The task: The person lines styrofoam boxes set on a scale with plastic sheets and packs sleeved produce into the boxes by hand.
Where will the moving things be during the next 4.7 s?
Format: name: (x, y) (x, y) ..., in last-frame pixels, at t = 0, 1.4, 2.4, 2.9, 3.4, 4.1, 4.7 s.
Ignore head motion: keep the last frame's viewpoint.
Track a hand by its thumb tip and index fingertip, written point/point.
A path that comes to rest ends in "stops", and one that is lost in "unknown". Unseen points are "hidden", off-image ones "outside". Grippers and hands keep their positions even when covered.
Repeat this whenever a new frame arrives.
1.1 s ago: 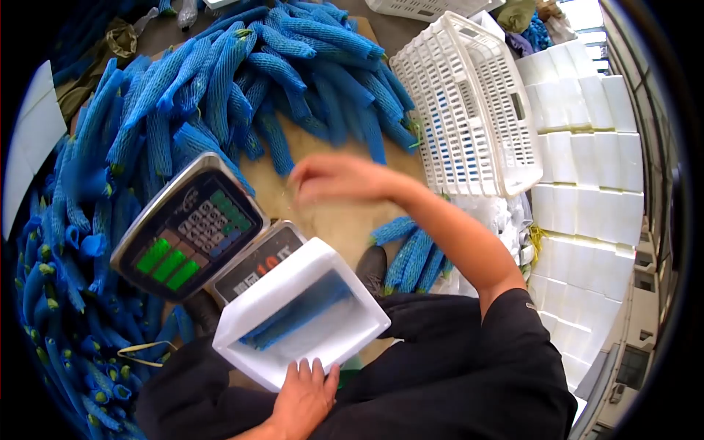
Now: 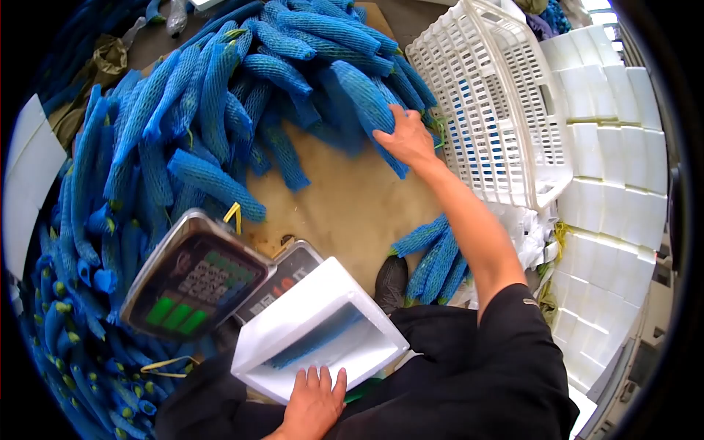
gourd in blue foam net: (368, 108) (331, 365) (337, 358) stops
pair of gourds in blue foam nets: (284, 154) (284, 154) (267, 143) (337, 159) (367, 295) (340, 346) (309, 357)
left hand: (341, 400)/(340, 371) (333, 409)/(330, 386) (337, 406)/(343, 387) (336, 416)/(341, 394) (349, 427)/(345, 405) (306, 367)/(309, 362) (331, 392)/(316, 378)
right hand: (378, 134)/(393, 107) (324, 387)/(314, 362) (252, 165)/(271, 145) (331, 177)/(332, 168) (365, 366)/(363, 337) (370, 403)/(353, 376) (328, 378)/(311, 362)

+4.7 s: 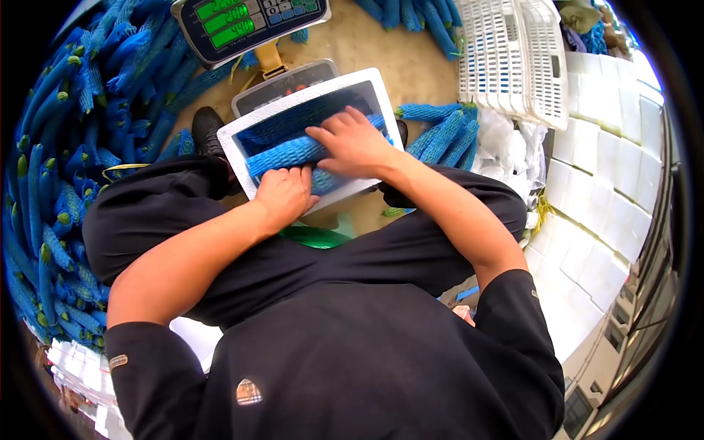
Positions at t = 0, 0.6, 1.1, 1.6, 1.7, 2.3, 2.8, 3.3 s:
pair of gourds in blue foam nets: (303, 151) (323, 159) (340, 159) (340, 159) (340, 159) (340, 159) hidden hidden
pair of gourds in blue foam nets: (401, 2) (401, 2) (401, 2) outside outside (420, 43) (326, 134) (296, 132)
left hand: (313, 200)/(303, 173) (299, 201)/(297, 148) (303, 199)/(305, 143) (315, 190)/(308, 142) (316, 189)/(310, 143) (314, 191)/(312, 138) (311, 223)/(316, 170) (315, 220)/(313, 172)
right hand: (323, 160)/(313, 129) (318, 169)/(316, 143) (397, 37)/(410, 30) (381, 12)/(412, 12) (382, 15)/(411, 12) (425, 69)/(424, 75) (400, 146)/(379, 102) (346, 144)/(341, 115)

